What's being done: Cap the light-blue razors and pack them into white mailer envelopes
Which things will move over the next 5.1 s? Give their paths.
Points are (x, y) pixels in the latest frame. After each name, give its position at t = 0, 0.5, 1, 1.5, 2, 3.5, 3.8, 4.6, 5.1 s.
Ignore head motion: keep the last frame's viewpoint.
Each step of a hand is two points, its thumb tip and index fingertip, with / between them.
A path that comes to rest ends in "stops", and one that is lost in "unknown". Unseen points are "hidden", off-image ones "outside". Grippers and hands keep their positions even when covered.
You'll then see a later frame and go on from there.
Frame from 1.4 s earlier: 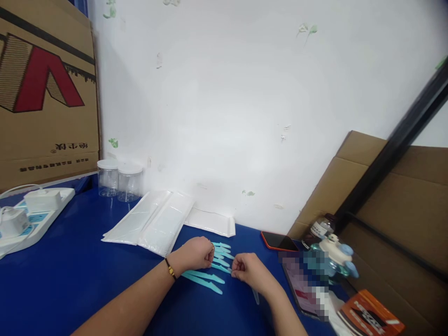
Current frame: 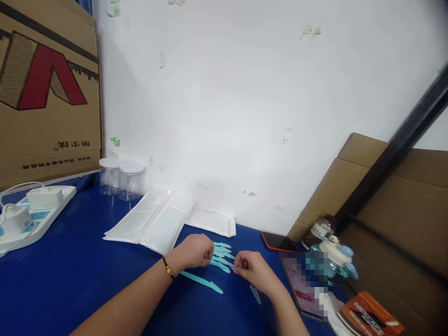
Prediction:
bunch of light-blue razors: (221, 252) (221, 252) (221, 252) (221, 252) (221, 252) (226, 255) (224, 249) (237, 257) (292, 266)
light-blue razor: (203, 281) (203, 281) (203, 281) (208, 275) (217, 250) hidden hidden hidden hidden
clear razor cap: (255, 294) (255, 294) (256, 294) (238, 269) (233, 257) hidden hidden hidden hidden
left hand: (205, 261)/(208, 262) (209, 258)/(212, 260) (212, 256)/(214, 248) (202, 277)/(205, 275) (209, 251)/(210, 252) (210, 260)/(217, 250) (215, 254)/(218, 243) (240, 261)/(236, 237) (227, 239)/(220, 219)
right hand: (237, 271)/(236, 271) (232, 268)/(230, 268) (259, 297)/(259, 288) (243, 276)/(243, 274) (233, 264)/(237, 260) (247, 242)/(246, 245) (255, 236)/(248, 231) (241, 247)/(245, 222) (279, 243)/(277, 238)

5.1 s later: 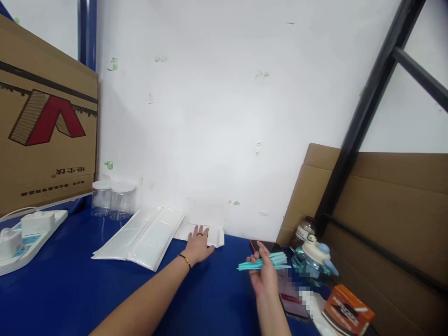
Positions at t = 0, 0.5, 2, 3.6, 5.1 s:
white padded mailer envelope: (199, 233) (210, 255) (199, 258) (161, 329) (241, 268)
bunch of light-blue razors: (263, 263) (273, 261) (228, 233) hidden hidden
left hand: (214, 249)/(208, 231) (227, 279)/(227, 236) (222, 264)/(208, 231) unknown
right hand: (259, 246)/(258, 243) (273, 244)/(267, 241) (211, 232)/(212, 221) (213, 261)/(214, 250) (251, 287)/(253, 282)

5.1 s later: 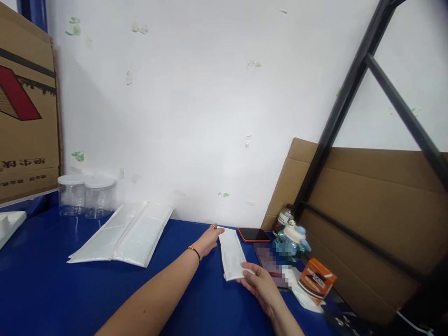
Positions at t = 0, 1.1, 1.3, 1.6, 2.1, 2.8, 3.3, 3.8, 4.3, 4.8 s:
white padded mailer envelope: (232, 254) (210, 285) (233, 268) (233, 250) (226, 243) (234, 242) stops
white padded mailer envelope: (143, 234) (143, 234) (143, 234) (143, 234) (142, 233) (177, 243) (202, 227) (208, 220) (140, 251) (101, 273)
bunch of light-blue razors: hidden hidden hidden hidden hidden hidden hidden (224, 244) (200, 253) (193, 265)
left hand: (225, 229)/(223, 225) (208, 242)/(211, 234) (201, 238)/(201, 224) (196, 247)/(197, 234) (157, 245)/(153, 219) (168, 242)/(182, 230) (174, 224)/(185, 209) (208, 209)/(200, 187) (112, 242)/(110, 225) (31, 267)/(67, 242)
right hand: (242, 269)/(243, 265) (223, 280)/(214, 273) (236, 263)/(232, 261) (235, 247)/(236, 244) (223, 247)/(225, 236) (216, 231)/(221, 219) (228, 230)/(225, 229) unknown

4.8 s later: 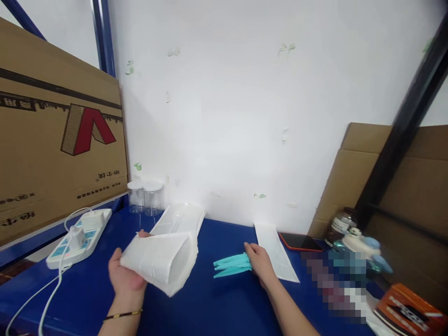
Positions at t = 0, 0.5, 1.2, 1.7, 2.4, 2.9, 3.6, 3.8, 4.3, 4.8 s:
white padded mailer envelope: (161, 260) (208, 225) (204, 239) (199, 243) (203, 208) (230, 229) (228, 228) (227, 226) stops
bunch of light-blue razors: (234, 265) (231, 262) (228, 269) (233, 274) (228, 273) (234, 272) (233, 285) stops
light-blue razor: hidden hidden hidden hidden hidden hidden hidden hidden (231, 266) (230, 256)
left hand: (119, 250)/(138, 233) (183, 208)/(183, 194) (192, 223)/(184, 211) (186, 229)/(179, 218) (178, 208)/(182, 202) (219, 220)/(213, 219) (235, 266)/(236, 249) (218, 247)/(227, 236) (229, 247)/(230, 235) (229, 254)/(229, 255)
right hand: (245, 242)/(251, 255) (245, 240)/(248, 253) (241, 246)/(243, 258) (241, 253)/(239, 252) (232, 292)/(228, 254) (258, 295)/(245, 254) (257, 261)/(251, 255) (258, 258)/(246, 242) (253, 255)/(247, 253) (246, 256)/(243, 254)

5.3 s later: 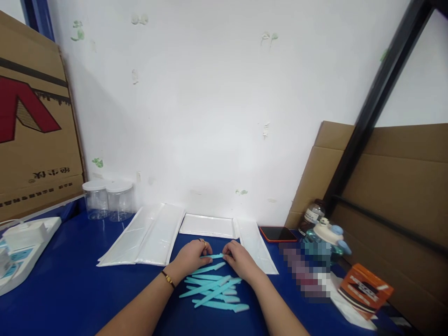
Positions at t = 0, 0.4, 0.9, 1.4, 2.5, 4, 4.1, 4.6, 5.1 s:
white padded mailer envelope: (209, 226) (209, 226) (209, 226) (209, 226) (227, 219) (208, 228) stops
light-blue razor: (212, 257) (213, 250) (205, 247) (205, 247) (205, 247) (205, 247) (205, 247) hidden hidden
light-blue razor: (208, 269) (208, 269) (210, 264) (212, 251) (207, 253) hidden hidden hidden hidden
light-blue razor: hidden hidden hidden hidden (212, 279) (210, 278) (214, 277) (210, 253) hidden
clear razor cap: hidden (220, 265) (220, 265) (229, 252) (227, 257) hidden hidden hidden hidden
clear razor cap: hidden hidden hidden hidden hidden (226, 280) (227, 278) (231, 260) hidden
left hand: (210, 260)/(210, 255) (207, 250)/(207, 251) (210, 264)/(209, 260) (207, 252)/(208, 252) (199, 249)/(203, 247) (213, 264)/(213, 260) (215, 271)/(215, 268) (204, 254)/(204, 256) (211, 272)/(212, 270)
right hand: (226, 257)/(224, 256) (229, 251)/(227, 251) (220, 268)/(219, 264) (230, 254)/(230, 253) (250, 215)/(244, 218) (227, 283)/(225, 279) (227, 277)/(227, 276) (235, 259)/(236, 258) (233, 278)/(233, 275)

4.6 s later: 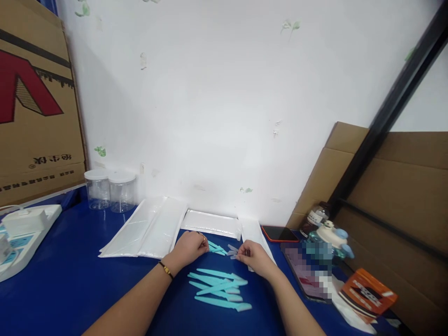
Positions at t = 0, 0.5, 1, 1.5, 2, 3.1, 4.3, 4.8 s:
light-blue razor: (217, 273) (220, 268) (212, 248) hidden hidden hidden hidden hidden
light-blue razor: hidden hidden hidden (223, 267) (213, 253) hidden hidden hidden
light-blue razor: hidden hidden hidden hidden (216, 277) (213, 256) hidden hidden
light-blue razor: hidden hidden hidden hidden (215, 293) (215, 293) (212, 288) (214, 250)
clear razor cap: hidden (235, 270) (235, 257) hidden hidden hidden hidden hidden
clear razor cap: hidden hidden hidden (239, 270) (240, 261) hidden hidden hidden
clear razor cap: hidden hidden hidden hidden hidden (236, 300) (234, 284) (239, 257)
left hand: (207, 249)/(207, 252) (215, 269)/(215, 266) (204, 251)/(205, 250) (220, 272)/(219, 269) (207, 254)/(207, 252) (209, 253)/(210, 249) (216, 286)/(215, 278) (206, 256)/(206, 258)
right hand: (238, 256)/(239, 255) (236, 275)/(237, 272) (241, 262)/(241, 258) (240, 278)/(241, 273) (242, 263)/(243, 260) (236, 288)/(236, 280) (238, 289)/(235, 284) (243, 259)/(243, 259)

